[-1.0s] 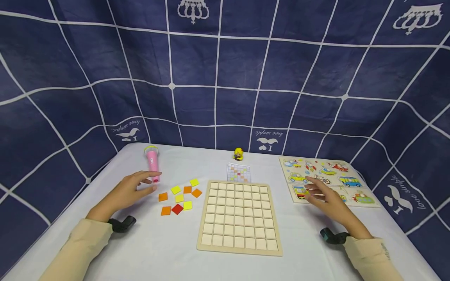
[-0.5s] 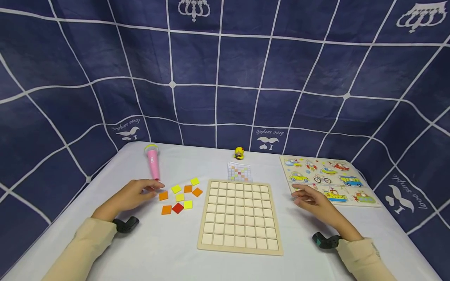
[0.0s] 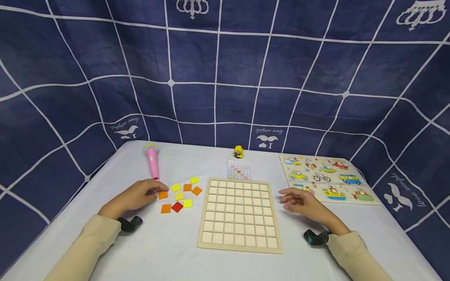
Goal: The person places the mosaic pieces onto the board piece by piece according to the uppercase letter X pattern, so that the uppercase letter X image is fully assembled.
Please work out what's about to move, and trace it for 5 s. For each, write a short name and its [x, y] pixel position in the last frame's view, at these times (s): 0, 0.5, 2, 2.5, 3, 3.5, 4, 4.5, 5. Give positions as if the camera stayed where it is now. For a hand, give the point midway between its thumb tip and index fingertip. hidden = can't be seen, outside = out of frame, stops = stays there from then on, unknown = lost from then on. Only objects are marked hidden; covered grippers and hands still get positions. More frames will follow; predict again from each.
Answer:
orange square mosaic tile: [163, 195] [164, 196] [184, 195] [201, 192] [210, 191] [219, 189] [221, 190] stops
left hand: [157, 197] [157, 200] [177, 199] [194, 195] [202, 193] [213, 193] [215, 194] stops
right hand: [281, 203] [274, 204] [271, 210] stops

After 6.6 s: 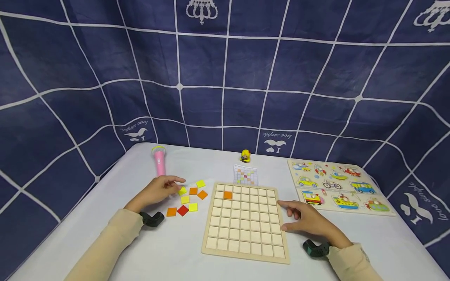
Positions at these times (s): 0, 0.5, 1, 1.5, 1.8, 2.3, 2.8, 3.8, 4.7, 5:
yellow square mosaic tile: [183, 190] [181, 190] [182, 191] [181, 187] [185, 187] [199, 191] [216, 193] [249, 195] [263, 194] [266, 194]
left hand: [178, 188] [176, 193] [177, 196] [175, 192] [179, 190] [193, 194] [210, 198] [245, 199] [261, 197] [263, 197]

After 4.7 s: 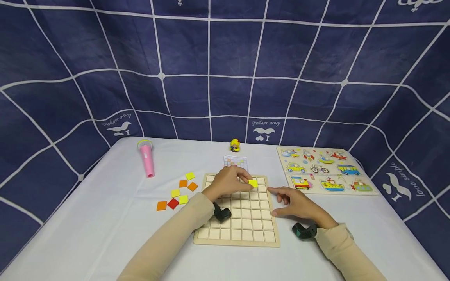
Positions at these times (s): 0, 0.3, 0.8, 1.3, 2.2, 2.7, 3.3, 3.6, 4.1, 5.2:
left hand: [251, 187] [253, 186] [251, 189] [250, 189] [249, 186] [231, 182] [198, 190] [180, 190] [158, 200] [153, 212]

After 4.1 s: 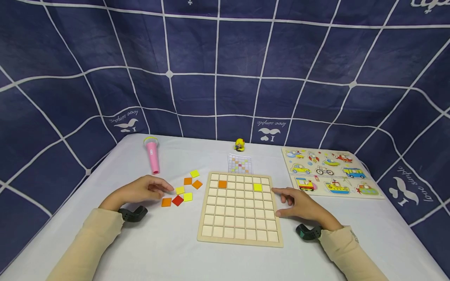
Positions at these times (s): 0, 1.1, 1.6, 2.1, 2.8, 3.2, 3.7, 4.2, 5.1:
orange square mosaic tile: [167, 202] [166, 203] [171, 198] [179, 191] [198, 188] [210, 187] [220, 188] [227, 190] [231, 192]
left hand: [163, 196] [158, 208] [162, 202] [170, 195] [190, 192] [202, 191] [213, 192] [220, 194] [224, 195]

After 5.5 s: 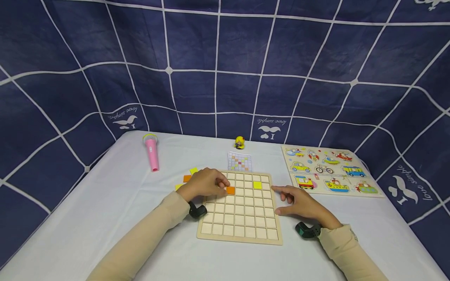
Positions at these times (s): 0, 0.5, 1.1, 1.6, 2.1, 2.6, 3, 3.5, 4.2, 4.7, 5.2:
yellow square mosaic tile: [178, 187] [178, 187] [178, 187] [178, 187] [182, 188] [184, 186] [187, 184] [195, 183] [212, 185] [230, 184] [243, 183]
left hand: [224, 194] [212, 183] [184, 183] [175, 191] [177, 192] [179, 191] [181, 189] [188, 188] [207, 189] [225, 188] [240, 187]

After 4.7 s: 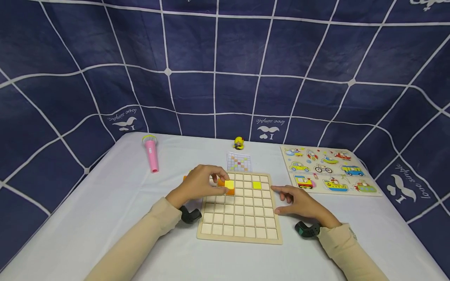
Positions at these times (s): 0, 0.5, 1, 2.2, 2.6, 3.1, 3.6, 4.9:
yellow square mosaic tile: [229, 184] [243, 183] [251, 183] [248, 191] stops
left hand: [225, 188] [239, 187] [248, 187] [245, 195] [246, 196] [242, 192] [224, 187] [179, 196]

